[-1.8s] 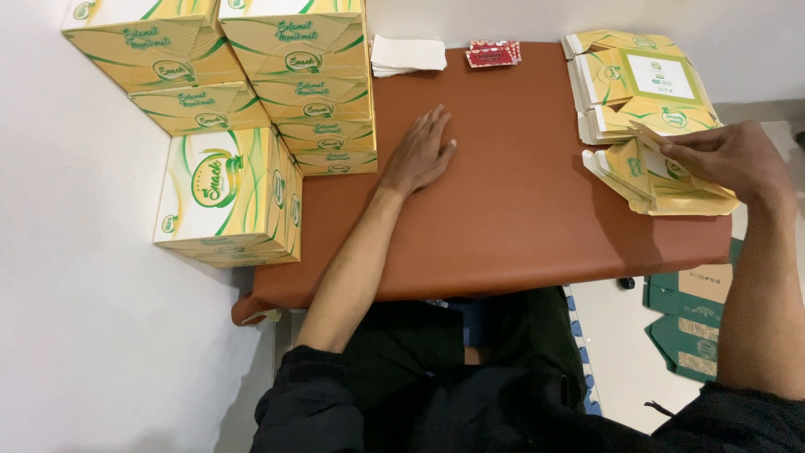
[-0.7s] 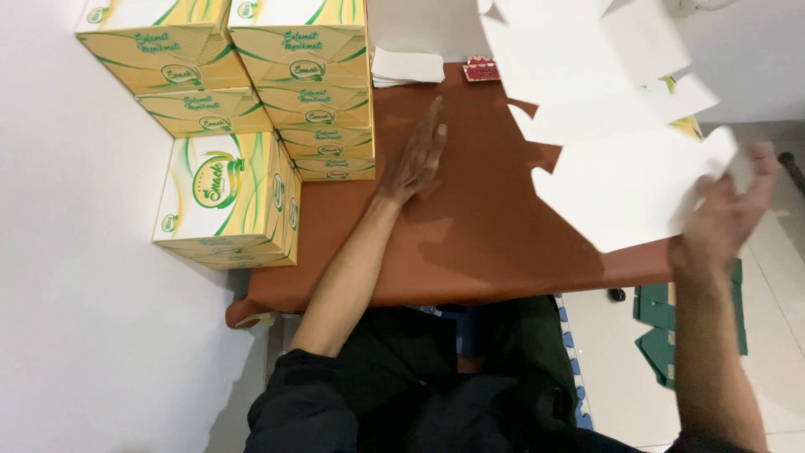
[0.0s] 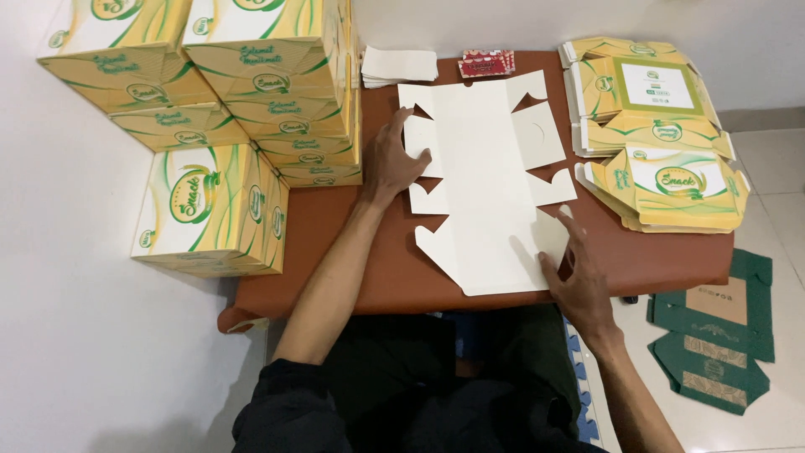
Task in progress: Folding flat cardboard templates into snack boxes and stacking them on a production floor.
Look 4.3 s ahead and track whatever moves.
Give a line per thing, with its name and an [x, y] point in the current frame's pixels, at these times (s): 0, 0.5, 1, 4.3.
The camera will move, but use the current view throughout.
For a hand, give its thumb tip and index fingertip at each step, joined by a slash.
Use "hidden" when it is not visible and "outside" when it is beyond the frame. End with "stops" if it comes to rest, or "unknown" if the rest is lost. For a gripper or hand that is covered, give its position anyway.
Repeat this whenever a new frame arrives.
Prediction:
left hand: [427, 153]/[411, 110] [421, 154]/[409, 120] [421, 153]/[412, 124] [451, 381]/[445, 397]
right hand: [542, 257]/[559, 217] [521, 250]/[512, 239] [525, 250]/[522, 220] [520, 258]/[521, 237]

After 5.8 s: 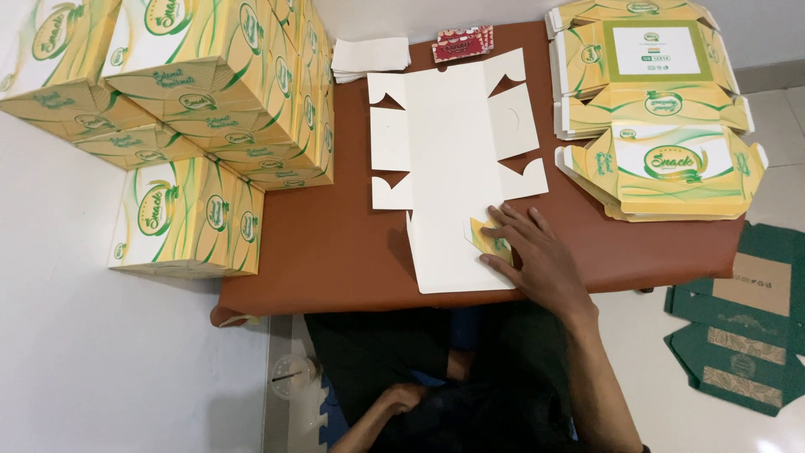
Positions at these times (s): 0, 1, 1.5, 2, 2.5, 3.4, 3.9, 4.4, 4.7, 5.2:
yellow and white snack box template: [454, 174] [450, 174] [449, 175] [449, 174] [448, 182] [444, 171] [446, 175] [445, 178] [435, 176] [435, 175]
left hand: [397, 408]/[391, 413] [440, 355]/[448, 339] [441, 267]/[415, 225] [465, 274]/[438, 233] [415, 260]/[386, 217] [445, 268]/[431, 250] [456, 273]/[445, 233] [451, 276]/[447, 240] stops
right hand: [481, 260]/[481, 235] [480, 258]/[484, 234] [483, 253]/[478, 237] [480, 260]/[477, 234] [505, 255]/[512, 213] [471, 271]/[485, 221] [473, 267]/[484, 253] [503, 230]/[528, 184] [480, 217]/[487, 176] [482, 217]/[466, 193]

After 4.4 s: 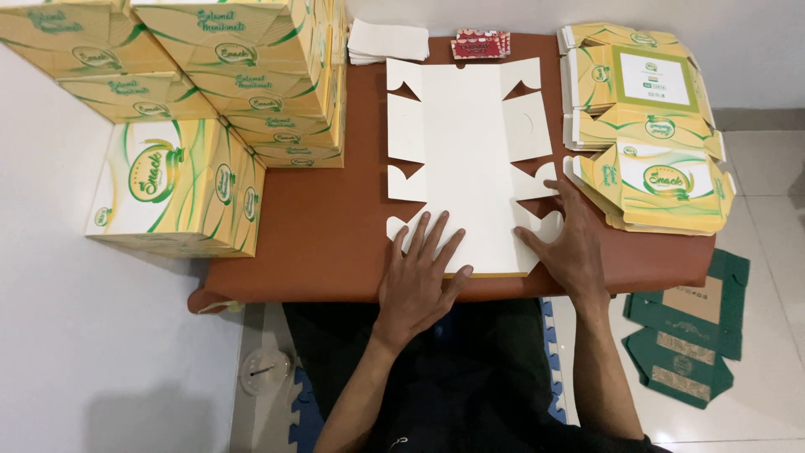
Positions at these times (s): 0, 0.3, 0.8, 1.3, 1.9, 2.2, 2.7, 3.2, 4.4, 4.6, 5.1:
left hand: [473, 268]/[464, 232] [470, 268]/[461, 231] [470, 268]/[460, 232] [432, 223]/[389, 194] [488, 219]/[457, 195] [482, 217]/[454, 186] [440, 204]/[429, 170] [429, 207]/[427, 182] [439, 209]/[435, 175] [436, 209]/[434, 175] [438, 202]/[432, 178]
right hand: [518, 229]/[547, 185] [499, 213]/[513, 173] [498, 213]/[482, 188] [497, 215]/[482, 189] [493, 218]/[482, 191] [493, 217]/[483, 191] [498, 222]/[493, 188] [501, 225]/[489, 205] [502, 226]/[495, 216] [504, 226]/[496, 215] [509, 222]/[497, 195]

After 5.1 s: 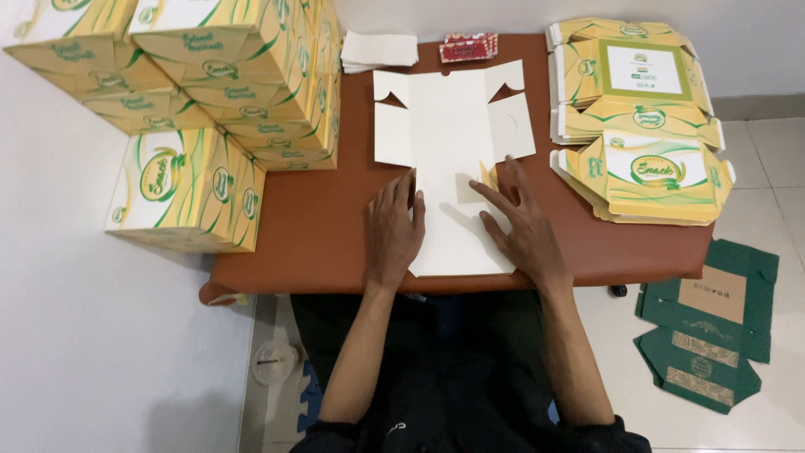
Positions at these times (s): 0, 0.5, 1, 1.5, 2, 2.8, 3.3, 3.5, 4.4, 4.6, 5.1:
yellow and white snack box template: [454, 170] [452, 165] [452, 175] [455, 188] [465, 172] [451, 148] [451, 152] [454, 152] [460, 156] stops
left hand: [418, 195]/[414, 172] [398, 199]/[400, 181] [442, 313]/[433, 227] [411, 281]/[434, 249] [427, 168]/[417, 111] [441, 142]/[420, 102] [446, 145]/[426, 108] [449, 146]/[430, 109] [462, 150]/[434, 109] [462, 148]/[434, 107] [456, 147]/[431, 108]
right hand: [488, 211]/[474, 185] [514, 198]/[515, 189] [494, 300]/[497, 224] [521, 277]/[503, 262] [513, 144]/[520, 116] [449, 139]/[471, 99] [452, 136]/[470, 100] [450, 134]/[470, 101] [459, 147]/[471, 105] [459, 145]/[473, 104] [467, 144]/[479, 104]

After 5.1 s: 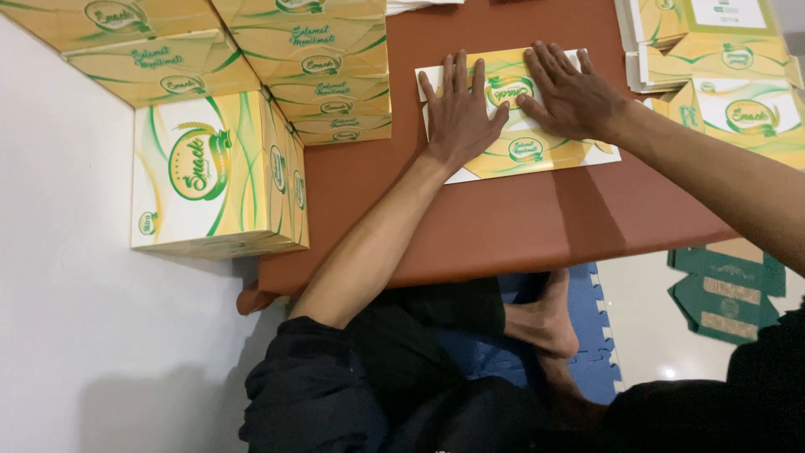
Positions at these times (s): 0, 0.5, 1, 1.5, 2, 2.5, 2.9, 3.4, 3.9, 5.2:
yellow and white snack box template: [516, 113] [502, 111] [502, 105] [510, 102] [513, 84] [532, 78] [531, 90] [520, 96] [514, 96] [518, 120]
left hand: [506, 107]/[474, 63] [487, 109]/[462, 65] [486, 99]/[467, 67] [501, 128]/[472, 45] [493, 108]/outside [477, 83]/[483, 110] [501, 113]/[503, 99] [512, 135]/[510, 100] [513, 131]/[521, 95] [489, 125]/[493, 86]
right hand: [524, 102]/[533, 54] [531, 131]/[522, 83] [536, 148]/[528, 89] [544, 126]/[552, 60] [539, 97]/outside [607, 101]/[555, 101] [576, 118]/[543, 112] [548, 145]/[529, 110] [542, 77]/[529, 45] [533, 203]/[528, 197]

